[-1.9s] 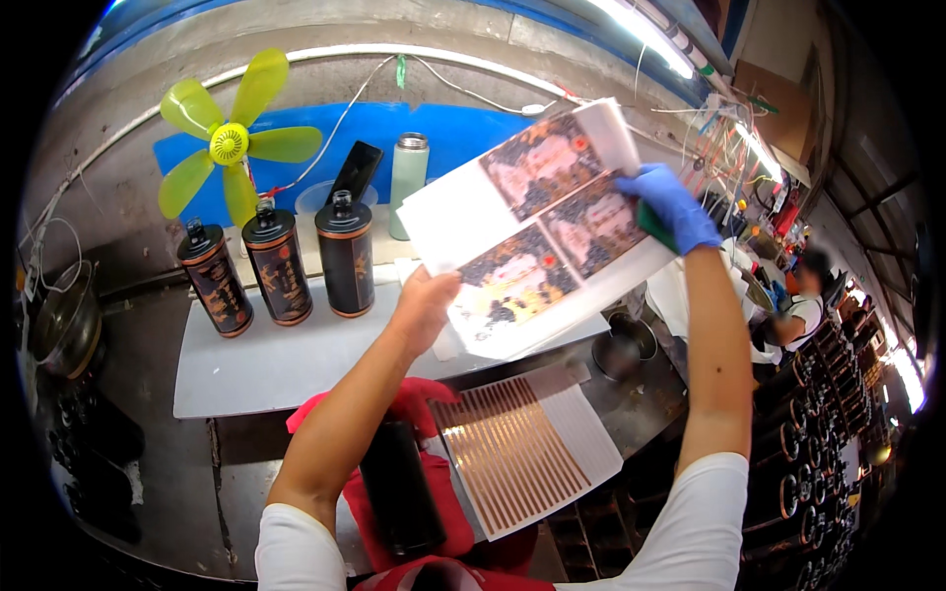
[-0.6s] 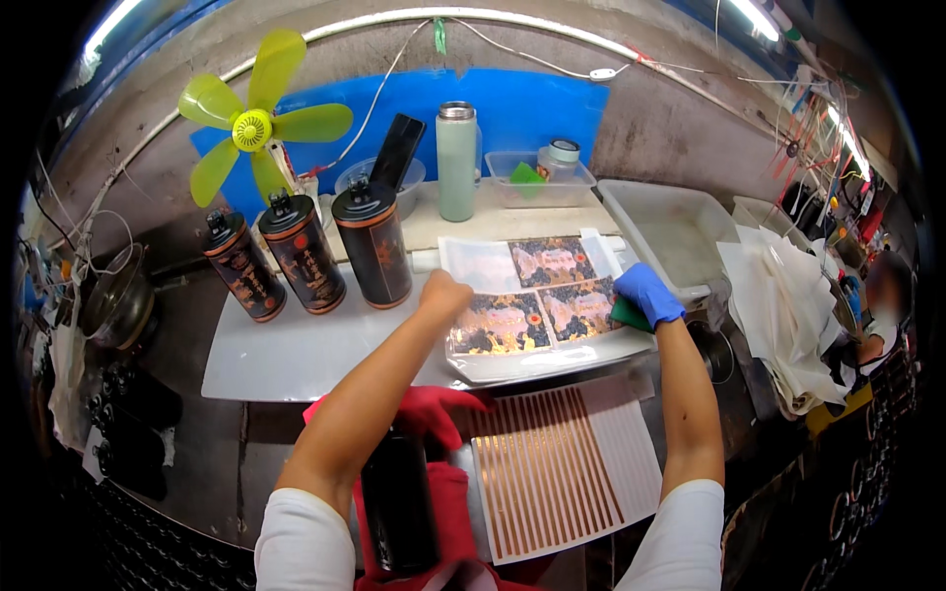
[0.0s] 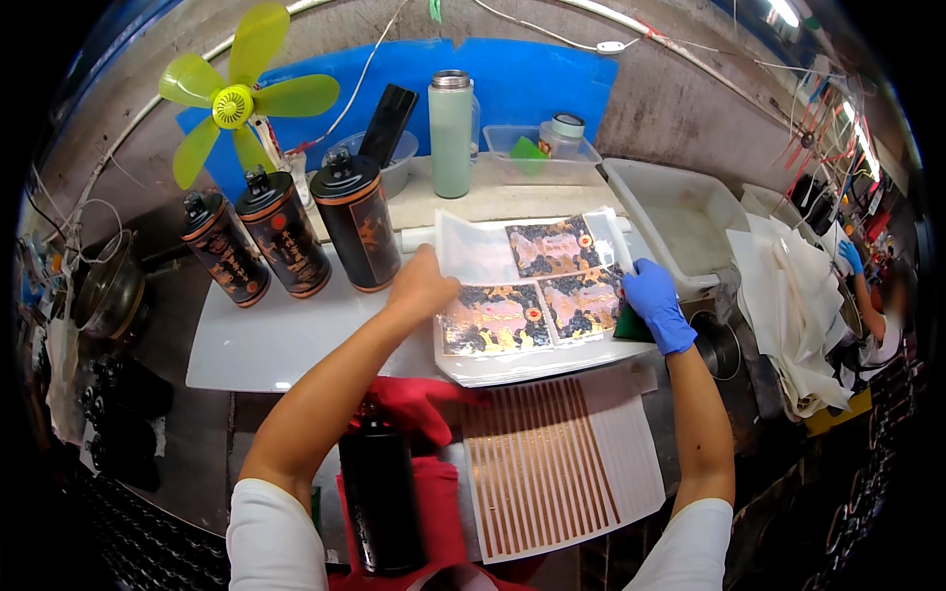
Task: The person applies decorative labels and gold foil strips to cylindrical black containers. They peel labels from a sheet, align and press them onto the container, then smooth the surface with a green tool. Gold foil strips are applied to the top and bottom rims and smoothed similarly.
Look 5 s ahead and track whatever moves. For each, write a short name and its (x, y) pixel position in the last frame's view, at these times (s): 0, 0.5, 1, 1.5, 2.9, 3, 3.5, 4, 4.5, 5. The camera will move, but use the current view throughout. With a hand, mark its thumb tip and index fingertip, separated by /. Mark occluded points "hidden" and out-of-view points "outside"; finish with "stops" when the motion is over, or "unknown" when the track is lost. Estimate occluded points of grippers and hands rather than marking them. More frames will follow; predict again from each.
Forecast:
white label backing sheet: (535, 293) (536, 294) (541, 297) (539, 305) (549, 307) (547, 309) (552, 307) stops
black and gold decorative label: (553, 247) (556, 243) (559, 250) (558, 255) (570, 260) (570, 260) (574, 257) (616, 244) (543, 272) (390, 553)
black cylindrical bottle: (381, 495) (381, 495) (381, 495) (381, 495) (381, 495) (381, 495) (381, 495) (381, 495) (392, 486) (353, 487)
green squeegee: (633, 325) (634, 329) (639, 335) (641, 332) (648, 355) (635, 360) (634, 296) (659, 278) (579, 332) outside
left hand: (446, 283)/(429, 261) (506, 240)/(499, 229) (513, 234)/(508, 230) (510, 240)/(507, 231) (510, 260)/(529, 242) (517, 268)/(540, 254) (519, 310)/(522, 277) (347, 506)/(321, 436) (408, 555)/(399, 509) (288, 527)/(353, 486)
right hand: (626, 279)/(632, 275) (629, 277)/(634, 274) (633, 286)/(635, 288) (631, 286)/(638, 282) (637, 296)/(639, 286) (623, 297)/(624, 286) (609, 263)/(629, 261) (644, 242)/(654, 249) (551, 246)/(558, 229) (429, 534)/(428, 500)

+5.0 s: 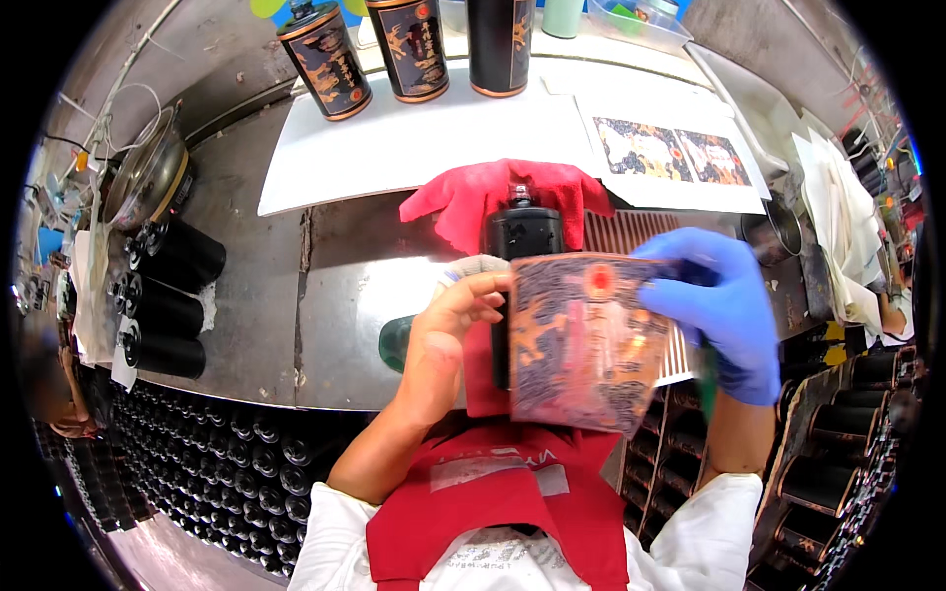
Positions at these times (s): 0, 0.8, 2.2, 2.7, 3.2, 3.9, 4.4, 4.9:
black and gold decorative label: (585, 340) (532, 303) (531, 286) (536, 276) (535, 286) (524, 302) stops
black cylindrical bottle: (522, 259) (522, 259) (548, 284) (549, 286) (540, 296) (524, 298) stops
green squeegee: (708, 381) (603, 295) hidden hidden hidden (603, 406) (594, 405) hidden
left hand: (449, 322)/(509, 278) (474, 245)/(465, 232) (532, 321)/(554, 259) (543, 324)/(569, 284) (546, 372)/(569, 340) (479, 356)/(483, 298) (513, 322)/(499, 254) (519, 335)/(498, 259)
right hand: (644, 296)/(634, 261) (569, 228)/(569, 225) (539, 310)/(543, 273) (532, 340)/(531, 295) (530, 348)/(527, 304) (584, 340)/(576, 311) (554, 353)/(559, 299) (552, 360)/(573, 281)

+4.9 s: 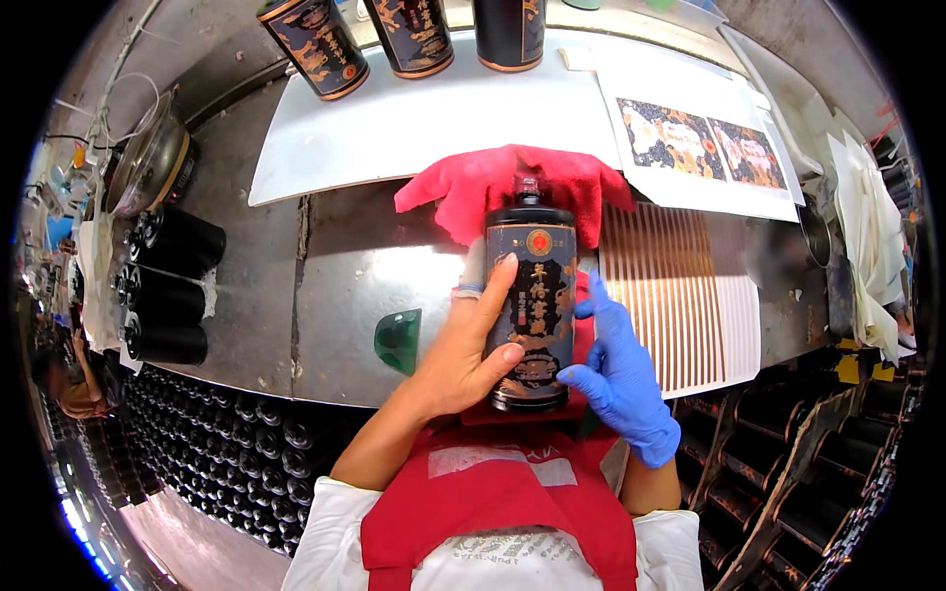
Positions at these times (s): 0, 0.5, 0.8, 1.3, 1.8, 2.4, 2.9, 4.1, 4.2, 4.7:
black and gold decorative label: (532, 307) (535, 306) (535, 302) (529, 299) (528, 303) (530, 318) (524, 322) stops
green squeegee: hidden hidden hidden (580, 394) hidden hidden (639, 331) (510, 408) (510, 435) (570, 276)
green squeegee: (398, 340) (398, 340) (398, 340) (398, 340) (398, 340) (398, 340) (398, 340) (413, 358) (409, 361) (502, 267)
left hand: (519, 345)/(501, 257) (520, 339)/(483, 239) (520, 340)/(476, 239) (525, 337)/(479, 232) (526, 345)/(503, 246) (524, 375)/(504, 276) (535, 385)/(482, 271) (406, 353)/(397, 323) (401, 353)/(393, 324) (495, 240)/(482, 223)
right hand: (554, 372)/(585, 284) (547, 349)/(577, 252) (549, 341)/(589, 241) (540, 338)/(584, 233) (535, 359)/(570, 256) (539, 382)/(570, 278) (676, 286)/(636, 288) (540, 424)/(524, 424) (539, 435)/(527, 433) (578, 263)/(589, 225)

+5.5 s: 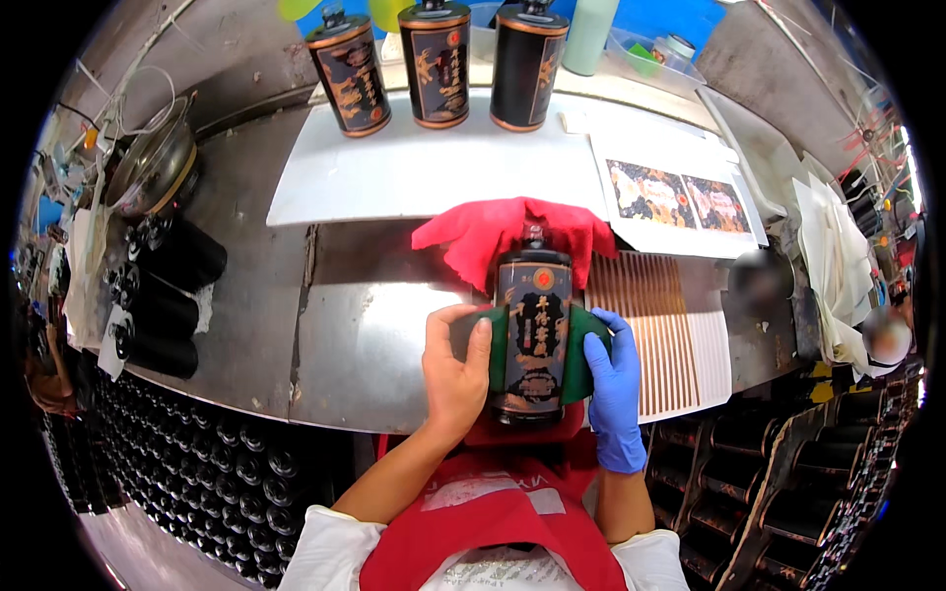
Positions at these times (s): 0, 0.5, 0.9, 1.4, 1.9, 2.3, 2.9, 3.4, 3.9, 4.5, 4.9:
black and gold decorative label: (537, 334) (537, 334) (537, 334) (537, 334) (532, 338) (561, 336) (546, 332) (548, 336) (551, 335) (543, 334) (543, 334)
green squeegee: (582, 355) (552, 345) (573, 363) (549, 399) (547, 299) (574, 270) (509, 435) (518, 452) (574, 208) (617, 432) (615, 450)
green squeegee: (488, 347) (509, 358) (468, 371) (401, 369) stops
left hand: (486, 322)/(471, 310) (503, 346)/(487, 328) (463, 351)/(452, 340) (400, 361)/(386, 344) (490, 402)/(479, 350) (511, 412)/(494, 344) (519, 415)/(496, 348) (532, 415)/(497, 346) (540, 422)/(504, 347) outside unknown
right hand: (587, 337)/(594, 313) (566, 344)/(582, 311) (577, 345)/(582, 322) (563, 407)/(578, 397) (561, 320)/(574, 305) (577, 300)/(588, 284) (540, 429)/(536, 422) (548, 455)/(537, 447) (560, 241)/(564, 215) (616, 437)/(635, 424) (611, 457)/(629, 440)

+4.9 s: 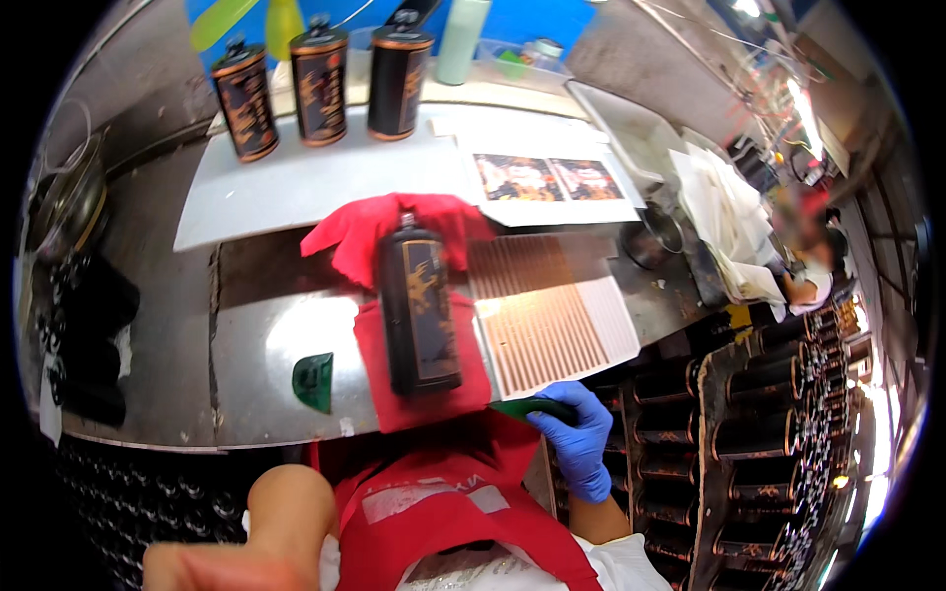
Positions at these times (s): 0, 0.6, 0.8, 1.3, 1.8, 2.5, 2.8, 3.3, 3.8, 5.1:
black and gold decorative label: (429, 310) (429, 310) (429, 310) (427, 314) (424, 313) (426, 275) stops
black cylindrical bottle: (418, 309) (418, 309) (418, 309) (421, 311) (413, 311) (413, 286) stops
green squeegee: (529, 409) (544, 397) (587, 408) (585, 401) (623, 406) (640, 350) (652, 300) (593, 288) (594, 294) (577, 297)
gold foil strip: hidden hidden hidden (578, 319) (588, 325) (570, 312) (524, 283) (476, 256) (481, 262) (466, 268)
right hand: (528, 417)/(540, 396) (548, 403)/(559, 384) (601, 400)/(606, 378) (598, 363)/(593, 375) (632, 368)/(630, 367) (606, 303)/(609, 292) (612, 252)/(614, 250) (569, 241)/(568, 249) (572, 250)/(572, 258) (555, 254)/(553, 261)

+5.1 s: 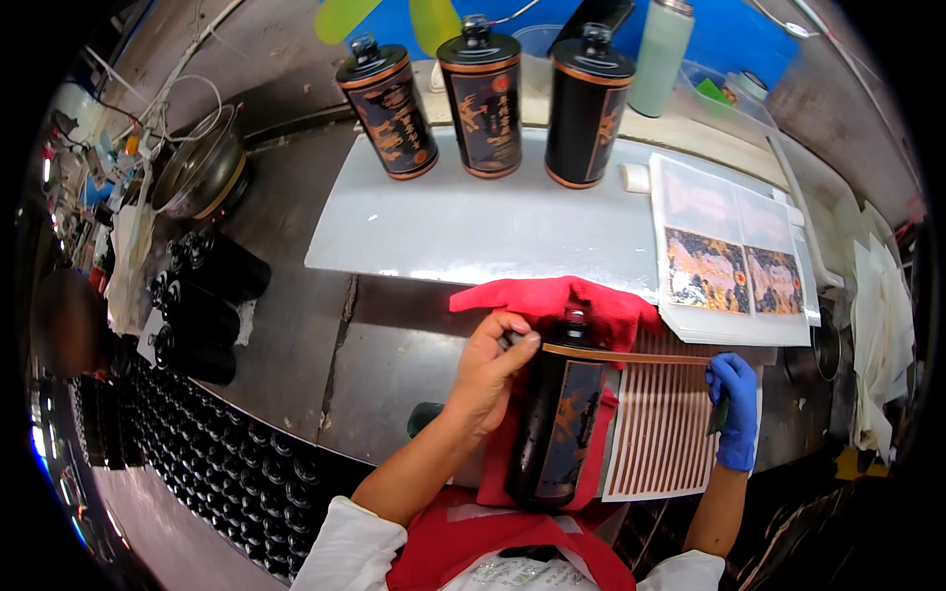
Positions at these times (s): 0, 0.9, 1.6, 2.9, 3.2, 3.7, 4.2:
black and gold decorative label: (569, 430) (542, 398) (527, 391) (586, 432) (589, 427) (590, 430) (593, 436)
green squeegee: (718, 415) (691, 421) hidden hidden hidden hidden hidden
gold foil strip: (621, 358) (596, 354) (595, 352) (570, 352) (578, 358) stops
left hand: (534, 344)/(521, 332) (554, 520)/(578, 461) (538, 490)/(562, 461) (544, 348)/(520, 281) (561, 341)/(541, 281) (569, 345)/(546, 278) (563, 339)/(530, 271)
right hand: (716, 361)/(711, 365) (678, 364)/(677, 368) (668, 358)/(667, 362) (600, 391)/(605, 355) (592, 393)/(601, 351) stops

